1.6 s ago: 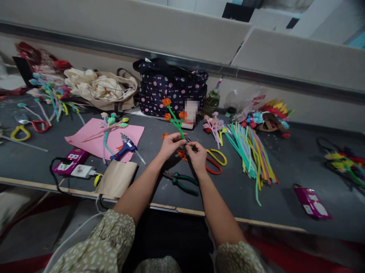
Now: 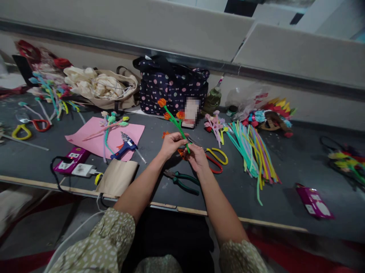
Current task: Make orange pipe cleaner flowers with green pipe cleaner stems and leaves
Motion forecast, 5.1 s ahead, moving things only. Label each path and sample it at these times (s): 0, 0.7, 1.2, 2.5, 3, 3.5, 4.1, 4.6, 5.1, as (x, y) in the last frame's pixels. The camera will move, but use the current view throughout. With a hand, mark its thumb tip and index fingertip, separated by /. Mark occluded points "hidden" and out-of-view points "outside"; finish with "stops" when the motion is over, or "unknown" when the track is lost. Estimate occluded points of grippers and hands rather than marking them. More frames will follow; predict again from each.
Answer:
left hand: (188, 141)/(187, 140) (189, 141)/(188, 137) (187, 140)/(187, 137) (185, 136)/(185, 131) (183, 135)/(183, 134) (184, 136)/(181, 137) (184, 137)/(184, 135) (183, 136)/(183, 133) (186, 138)/(184, 137)

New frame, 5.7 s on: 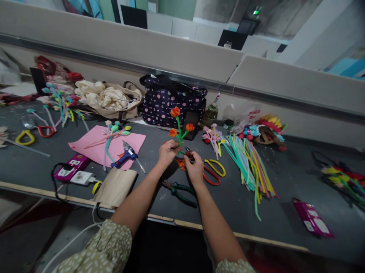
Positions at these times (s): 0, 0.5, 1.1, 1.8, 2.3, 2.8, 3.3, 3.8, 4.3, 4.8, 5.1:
left hand: (183, 148)/(182, 148) (184, 148)/(183, 148) (185, 149)/(184, 145) (185, 150)/(182, 151) (186, 152)/(184, 154) (188, 152)/(187, 153) (188, 153)/(188, 152) (186, 153)/(187, 153) (188, 153)/(187, 155) (188, 154)/(188, 154) (187, 153)/(188, 152)

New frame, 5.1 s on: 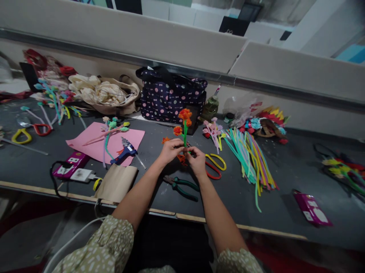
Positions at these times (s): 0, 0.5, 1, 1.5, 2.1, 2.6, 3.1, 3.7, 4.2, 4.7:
orange pipe cleaner flower sprig with green stem: (185, 132) (188, 129) (186, 129) (183, 130) (187, 129) (181, 128) (180, 129) (182, 128) (179, 129) (178, 129)

